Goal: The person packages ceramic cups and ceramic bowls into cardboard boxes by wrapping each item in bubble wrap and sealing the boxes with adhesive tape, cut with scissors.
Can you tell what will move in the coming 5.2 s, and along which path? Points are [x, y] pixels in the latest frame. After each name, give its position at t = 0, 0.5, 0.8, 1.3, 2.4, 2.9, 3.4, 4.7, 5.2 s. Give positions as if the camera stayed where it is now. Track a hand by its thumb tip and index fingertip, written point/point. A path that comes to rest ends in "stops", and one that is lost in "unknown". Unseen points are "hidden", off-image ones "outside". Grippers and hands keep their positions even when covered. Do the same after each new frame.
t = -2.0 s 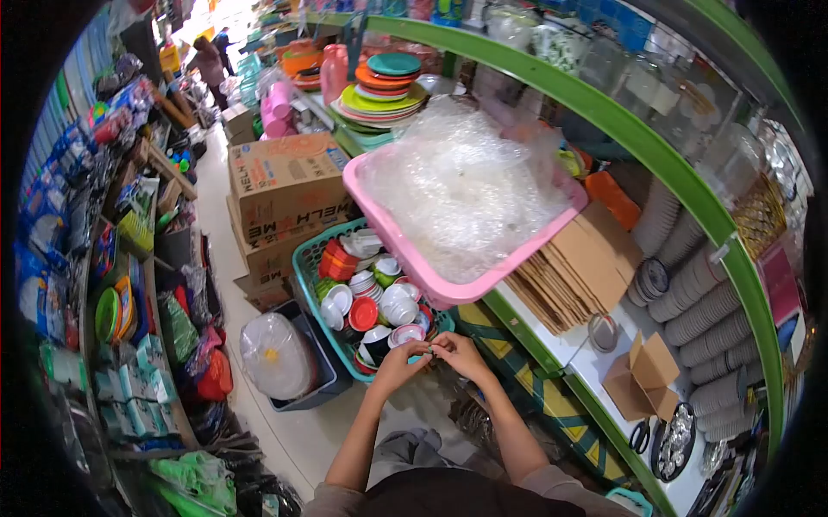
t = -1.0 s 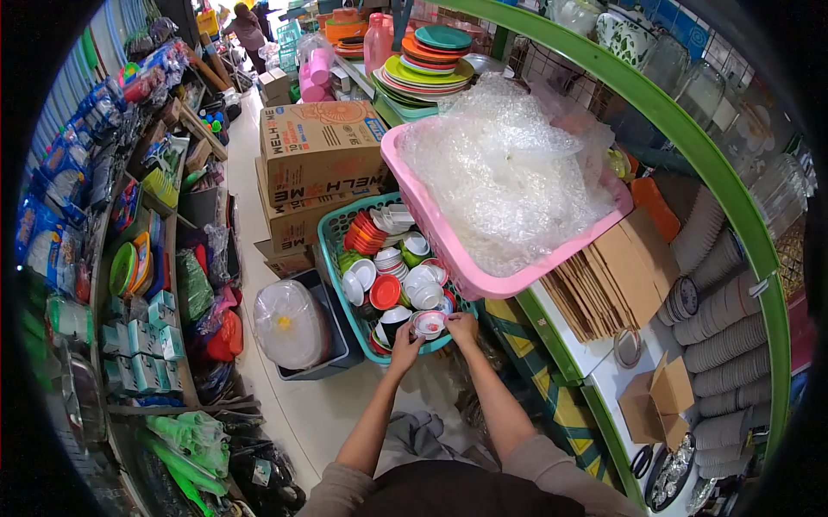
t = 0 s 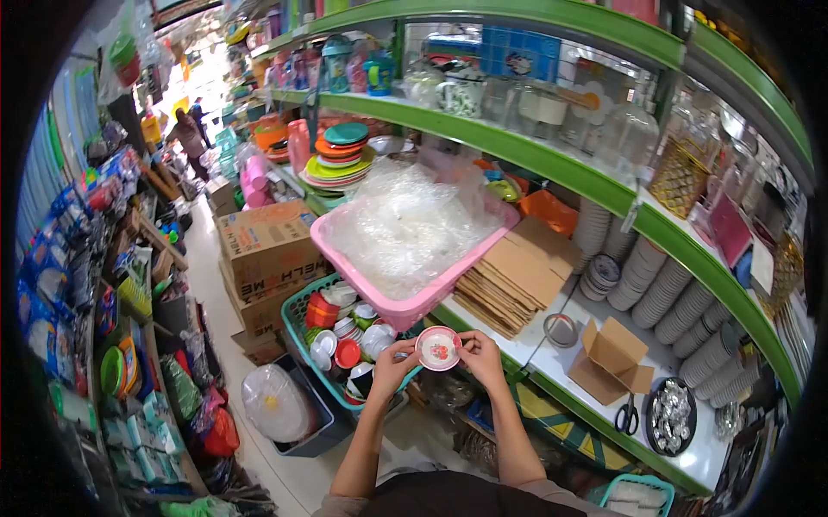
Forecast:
pink-rimmed floral bowl: [439, 348] [529, 348] [590, 351] [626, 348] [603, 369] stops
left hand: [420, 354]/[419, 341] [505, 350]/[506, 333] [567, 347]/[572, 329] [614, 336]/[612, 329] [593, 355]/[593, 351] [600, 362]/[605, 350] [528, 352]/[532, 336] [371, 380]/[366, 376] [380, 384]/[371, 375]
right hand: [456, 349]/[457, 339] [547, 355]/[551, 339] [606, 357]/[610, 352] [638, 356]/[643, 357] [616, 378]/[619, 377] [620, 369]/[629, 361] [535, 348]/[541, 339] [394, 367]/[403, 364] [397, 377]/[402, 372]

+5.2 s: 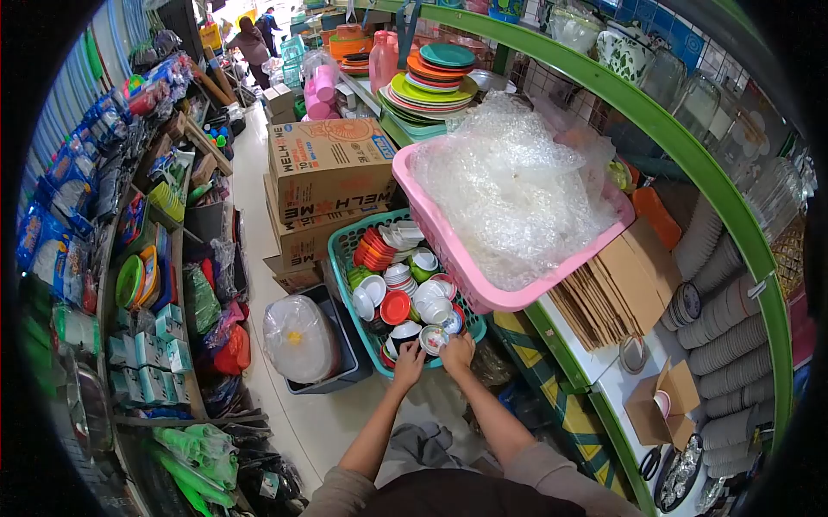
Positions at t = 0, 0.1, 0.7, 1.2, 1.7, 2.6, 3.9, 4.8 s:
cream bowl with red flower: [433, 340] [434, 339] [438, 336] [470, 355] [547, 367] [675, 407] [654, 406] [657, 405]
left hand: [424, 351]/[416, 337] [425, 351]/[418, 338] [422, 345]/[418, 334] [455, 355]/[450, 348] [532, 373]/[532, 358] [674, 399]/[679, 387] [660, 395]/[660, 391] [663, 401]/[674, 387]
right hand: [443, 345]/[450, 340] [444, 345]/[450, 340] [452, 335]/[458, 332] [485, 353]/[497, 358] [562, 368]/[577, 369] [686, 421]/[702, 412] [663, 415]/[662, 416] [672, 401]/[678, 393]

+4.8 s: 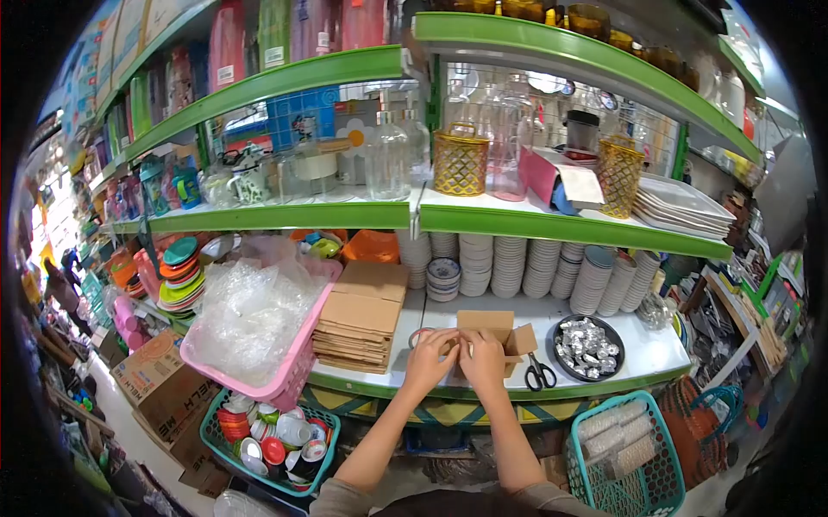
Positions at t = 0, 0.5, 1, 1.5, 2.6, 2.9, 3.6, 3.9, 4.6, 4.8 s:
cream bowl with red flower: hidden hidden hidden [316, 450] [328, 435] [350, 411] [443, 359] [481, 329] [482, 350] [482, 350]
left hand: [456, 348]/[455, 333] [355, 399]/[349, 379] [318, 451]/[304, 440] [321, 462]/[304, 458] [313, 446]/[315, 450] [331, 421]/[333, 426] [419, 362]/[415, 357] [459, 329]/[456, 322] [466, 344]/[464, 340] [465, 345]/[465, 340]
right hand: [464, 341]/[464, 332] [353, 388]/[348, 373] [314, 437]/[310, 431] [320, 452]/[324, 440] [330, 424]/[334, 421] [353, 397]/[360, 396] [464, 350]/[465, 341] [502, 324]/[505, 319] [497, 346]/[504, 350] [497, 347]/[506, 350]

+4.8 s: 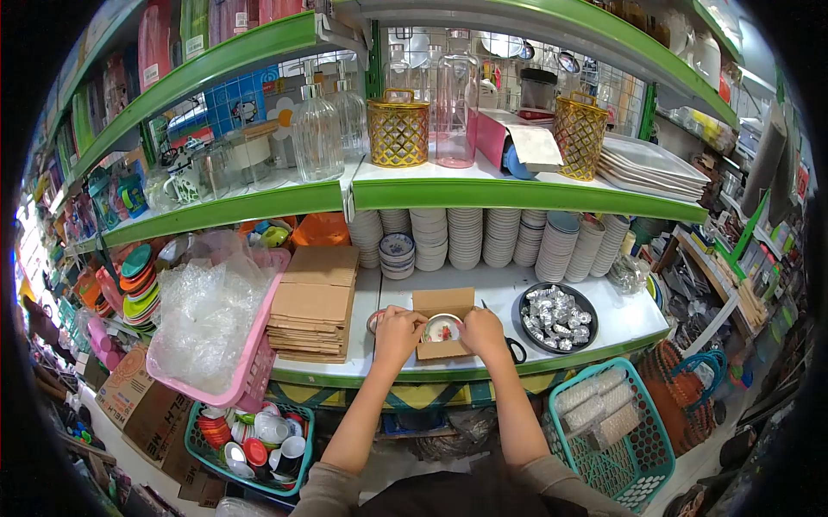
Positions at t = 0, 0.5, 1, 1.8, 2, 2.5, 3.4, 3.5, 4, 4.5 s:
plain white bowl: hidden hidden hidden [284, 442] [290, 446] [292, 448] [293, 450] [291, 448] [294, 424] [349, 375]
left hand: [423, 327]/[422, 321] [423, 325]/[421, 317] [377, 349]/[374, 340] [288, 444]/[278, 438] [294, 453]/[280, 448] [297, 456]/[282, 454] [294, 460]/[280, 456] [291, 460]/[277, 455] [279, 434]/[281, 435] [321, 382]/[324, 376]
right hand: [458, 325]/[468, 327] [457, 323]/[466, 313] [380, 347]/[381, 339] [289, 433]/[287, 428] [298, 437]/[295, 432] [304, 449]/[303, 437] [303, 450]/[300, 436] [300, 444]/[297, 433] [301, 412]/[301, 407] [363, 363]/[368, 357]

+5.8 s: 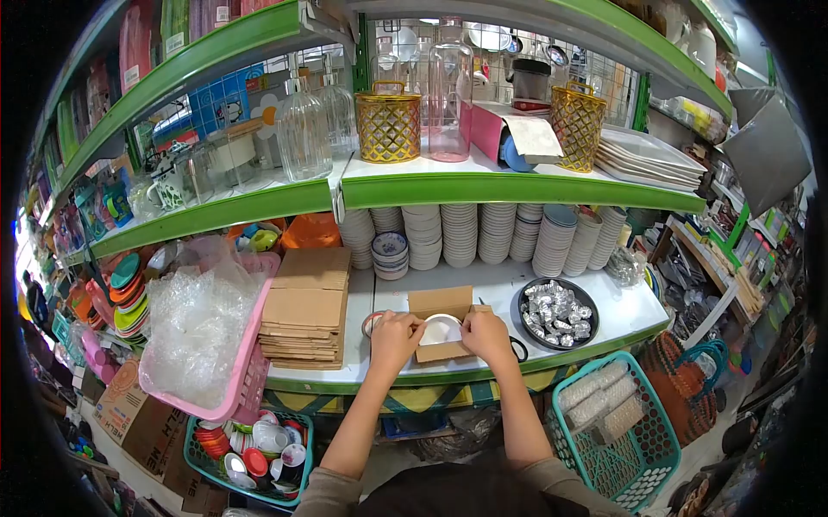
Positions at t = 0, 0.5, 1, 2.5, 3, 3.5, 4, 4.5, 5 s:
plain white bowl: [441, 330] [440, 329] [442, 335] [470, 319] stops
small open cardboard box: [441, 327] [441, 327] [441, 327] [441, 330] [447, 325] [466, 312] [471, 310] stops
left hand: [425, 325]/[418, 326] [425, 331]/[422, 319] [425, 338]/[426, 328] [439, 355]/[412, 307] [447, 354]/[416, 308] [468, 340]/[435, 301] [474, 339]/[440, 301] unknown
right hand: [463, 329]/[467, 332] [457, 328]/[462, 324] [462, 324]/[465, 322] [476, 318]/[478, 311] [500, 322]/[502, 316] [517, 341]/[522, 330] [522, 343]/[524, 337] [529, 325]/[533, 322] [530, 320]/[532, 320]

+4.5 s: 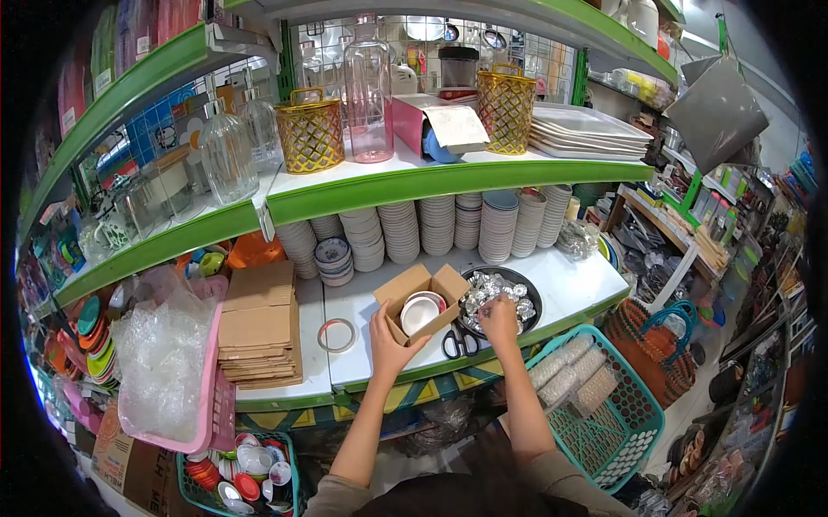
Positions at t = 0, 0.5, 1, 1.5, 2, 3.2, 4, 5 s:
small silver foil piece: [484, 311] [488, 310] [432, 306] [417, 321] stops
small silver foil piece: hidden hidden hidden hidden [479, 307] [424, 316] stops
right hand: [481, 313]/[485, 309] [482, 308]/[485, 307] [437, 309]/[438, 304] [421, 322]/[420, 318] [474, 311]/[480, 308] [428, 314]/[430, 311] [473, 305]/[474, 303] [472, 300]/[477, 299]

